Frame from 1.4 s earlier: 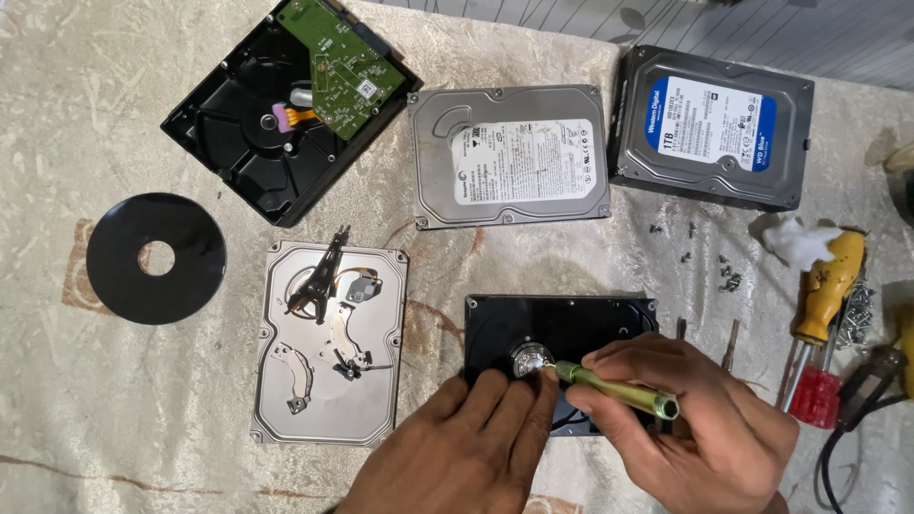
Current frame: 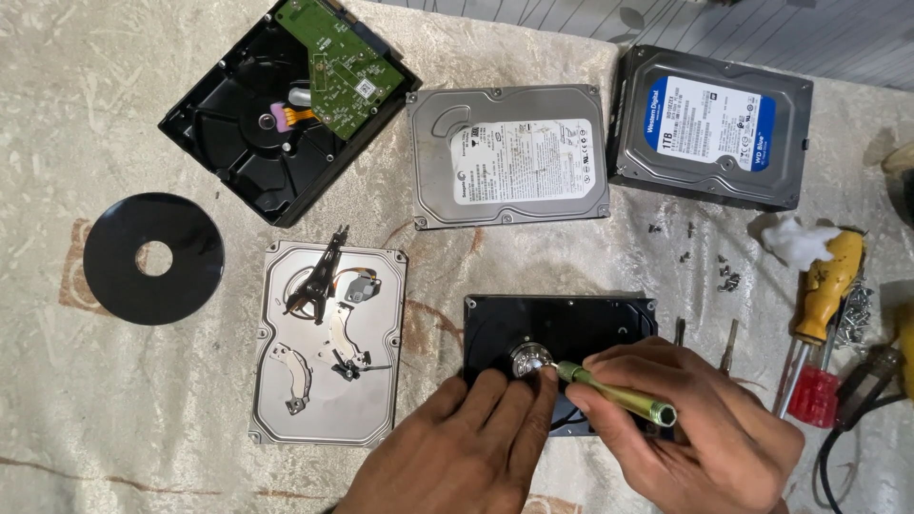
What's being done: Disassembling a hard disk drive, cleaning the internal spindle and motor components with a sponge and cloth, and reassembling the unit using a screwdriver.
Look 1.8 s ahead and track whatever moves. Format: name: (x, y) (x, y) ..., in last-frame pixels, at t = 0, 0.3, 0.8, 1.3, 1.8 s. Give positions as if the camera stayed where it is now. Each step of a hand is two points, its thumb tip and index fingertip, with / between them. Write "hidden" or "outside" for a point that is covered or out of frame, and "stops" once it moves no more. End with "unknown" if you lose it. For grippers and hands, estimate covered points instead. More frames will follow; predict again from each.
green metallic screwdriver: (614, 391) (614, 390) (611, 388) (617, 392) (694, 355)
left hand: (572, 478)/(553, 370) (563, 467)/(551, 370) (573, 485)/(553, 370) (555, 476)/(548, 385) (499, 379)/(505, 330)
right hand: (564, 378)/(599, 365) (563, 382)/(597, 364) (563, 381)/(599, 362) (567, 375)/(604, 363) (655, 354)/(642, 339)

